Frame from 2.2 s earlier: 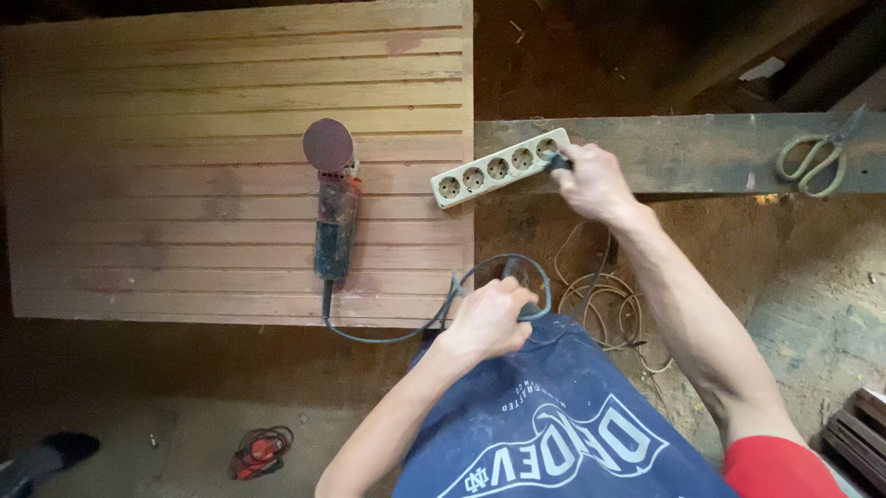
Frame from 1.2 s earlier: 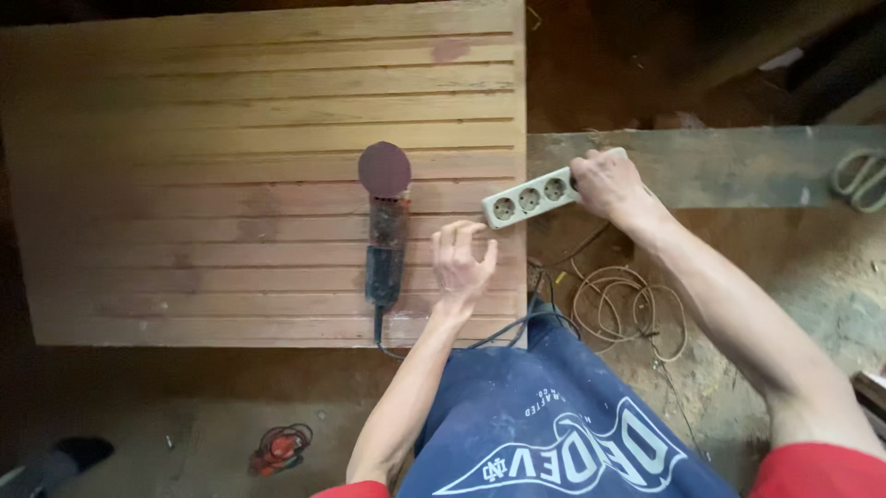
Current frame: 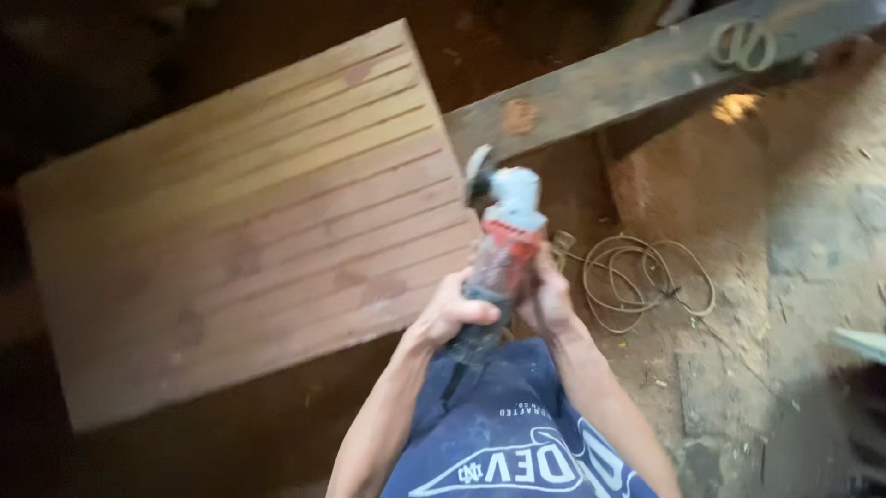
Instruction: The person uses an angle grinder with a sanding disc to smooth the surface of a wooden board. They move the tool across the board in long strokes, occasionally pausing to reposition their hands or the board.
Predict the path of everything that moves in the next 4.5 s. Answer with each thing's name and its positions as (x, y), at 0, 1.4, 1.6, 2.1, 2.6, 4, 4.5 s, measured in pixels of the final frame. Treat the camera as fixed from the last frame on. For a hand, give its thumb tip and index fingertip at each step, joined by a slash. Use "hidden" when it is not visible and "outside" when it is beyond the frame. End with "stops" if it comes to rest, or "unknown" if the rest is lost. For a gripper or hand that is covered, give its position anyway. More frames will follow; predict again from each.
angle grinder with sanding disc: (503, 256) (468, 245) (465, 273) (366, 297) (442, 251) (308, 319) (312, 444)
grooved wooden board: (249, 228) (249, 228) (249, 228) (269, 213) (285, 208) (262, 258) (251, 290)
left hand: (492, 313)/(502, 287) (470, 354)/(456, 328) (364, 359)/(359, 355) (274, 354)/(284, 357) (261, 362)/(267, 365) (199, 398)/(210, 400) (108, 462)/(120, 469)
right hand: (548, 247)/(504, 236) (475, 242)/(487, 220) (463, 278)/(485, 249) (350, 305)/(376, 273) (431, 255)/(464, 231) (342, 321)/(359, 285) (321, 451)/(351, 402)

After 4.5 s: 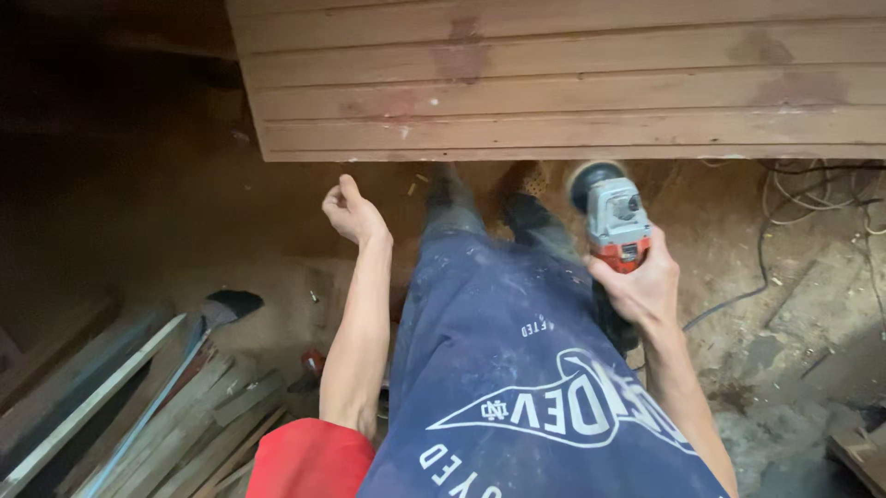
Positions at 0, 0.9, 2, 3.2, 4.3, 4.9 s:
angle grinder with sanding disc: (619, 252) (464, 255) (396, 249) (569, 258) (417, 254) (593, 253)
grooved wooden board: (581, 35) (573, 96) (544, 94) (524, 95) (570, 110) (574, 63)
left hand: (344, 174)/(346, 185) (355, 125)/(333, 119) (355, 126)/(336, 148) (338, 133)/(314, 137) (353, 134)/(334, 154) (349, 158)/(332, 167)
right hand: (590, 259)/(633, 223) (439, 266)/(475, 220) (376, 268)/(407, 214) (540, 256)/(584, 239) (401, 271)/(435, 224) (567, 254)/(612, 226)

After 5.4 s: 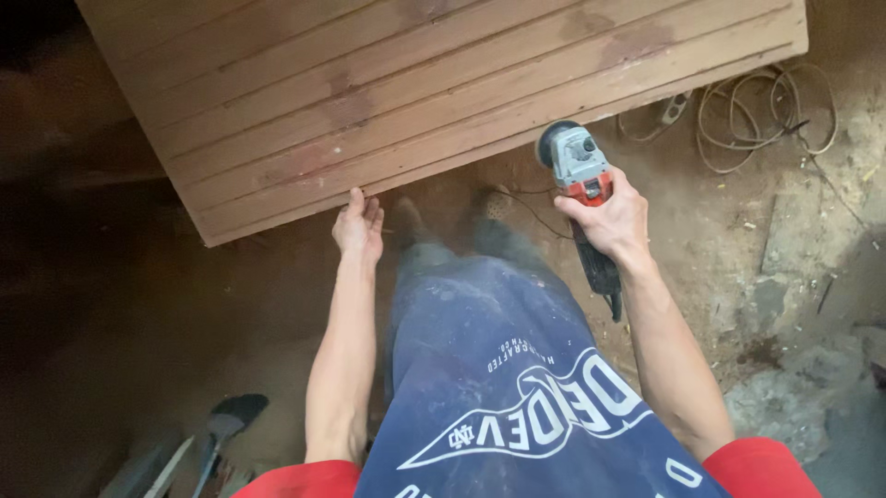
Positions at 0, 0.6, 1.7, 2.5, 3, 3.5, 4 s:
angle grinder with sanding disc: (588, 198) (501, 211) (598, 181) (709, 158) (612, 172) (757, 140) (759, 147)
grooved wooden board: (422, 48) (440, 52) (417, 16) (457, 37) (474, 24) (451, 17) (451, 14)
left hand: (356, 193)/(356, 200) (357, 193)/(367, 194) (394, 179)/(402, 181) (432, 165)/(439, 168) (424, 160)/(435, 167) (469, 144)/(478, 154) (472, 147)/(483, 156)
right hand: (559, 202)/(596, 170) (480, 228)/(509, 181) (571, 192)/(606, 154) (680, 171)/(719, 126) (597, 193)/(618, 139) (723, 148)/(768, 112) (726, 158)/(771, 115)

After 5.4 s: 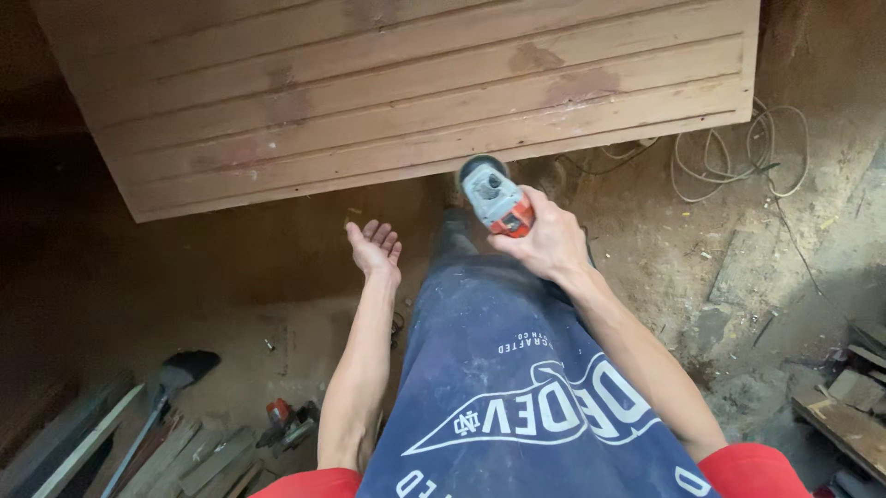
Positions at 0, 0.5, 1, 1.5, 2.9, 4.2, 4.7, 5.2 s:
angle grinder with sanding disc: (511, 220) (642, 219) (675, 209) (675, 184) (543, 299) (575, 220) (586, 159) (585, 162)
grooved wooden board: (401, 55) (381, 49) (288, 51) (305, 105) (439, 190) (415, 180) (385, 197) (389, 204)
left hand: (348, 226)/(378, 221) (462, 154)/(480, 161) (506, 137)/(506, 134) (489, 239)/(486, 227) (436, 245)/(449, 246) (438, 251)/(444, 249) (414, 296)/(425, 304) (415, 294)/(416, 300)
right hand: (493, 241)/(519, 188) (614, 231)/(653, 192) (648, 213)/(676, 187) (647, 190)/(673, 152) (548, 327)/(530, 271) (567, 251)/(565, 192) (572, 189)/(578, 127) (572, 186)/(569, 136)

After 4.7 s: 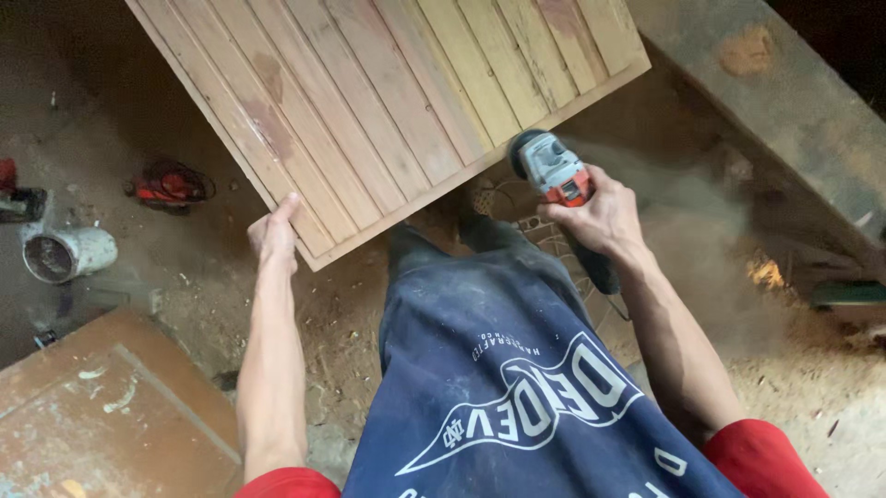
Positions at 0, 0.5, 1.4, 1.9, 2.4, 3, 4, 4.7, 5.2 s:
angle grinder with sanding disc: (568, 198) (556, 199) (601, 179) (693, 135) (650, 161) (739, 146) (734, 67) outside outside
grooved wooden board: (381, 69) (397, 79) (407, 68) (394, 55) (383, 53) outside outside outside outside
left hand: (295, 196)/(295, 212) (306, 193)/(293, 200) (364, 209)/(284, 191) (366, 216)/(288, 198) (366, 220)/(285, 206) (482, 157)/(417, 164) (421, 203)/(377, 193) (401, 197)/(359, 183) (408, 196)/(365, 190)
right hand: (543, 212)/(576, 170) (545, 210)/(566, 171) (579, 189)/(611, 156) (663, 146)/(689, 122) (621, 177)/(648, 144) (809, 123)/(728, 113) (757, 44)/(683, 20) outside outside

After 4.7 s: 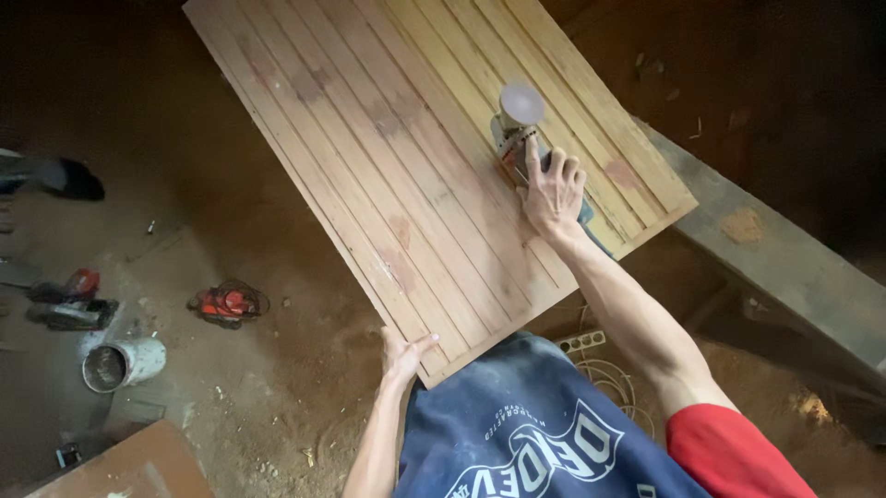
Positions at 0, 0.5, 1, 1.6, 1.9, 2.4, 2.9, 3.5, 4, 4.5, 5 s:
angle grinder with sanding disc: (540, 163) (507, 168) (521, 174) (536, 202) (536, 202) (536, 202) (536, 202) (536, 202) (536, 202) (456, 95) (561, 162)
grooved wooden board: (422, 145) (433, 147) (446, 154) (446, 163) (444, 167) (445, 162) (472, 145) (513, 91) (527, 77) (528, 85) (448, 63)
left hand: (437, 336)/(398, 319) (441, 336)/(401, 326) (435, 336)/(404, 332) (409, 324)/(386, 332) (412, 314)/(376, 335) (400, 327)/(373, 347) (364, 290)/(324, 301) (343, 150)/(316, 147) (421, 196)/(358, 178) (429, 233)/(425, 240) (307, 161)/(292, 157)
right hand: (521, 192)/(532, 139) (521, 196)/(512, 149) (521, 201)/(522, 151) (590, 143)/(621, 109) (593, 141)/(630, 117) (605, 159)/(640, 148) (610, 200)/(650, 204) (585, 199)/(605, 222) (579, 185)/(595, 210) (428, 139)/(490, 112) (567, 210)/(546, 201)

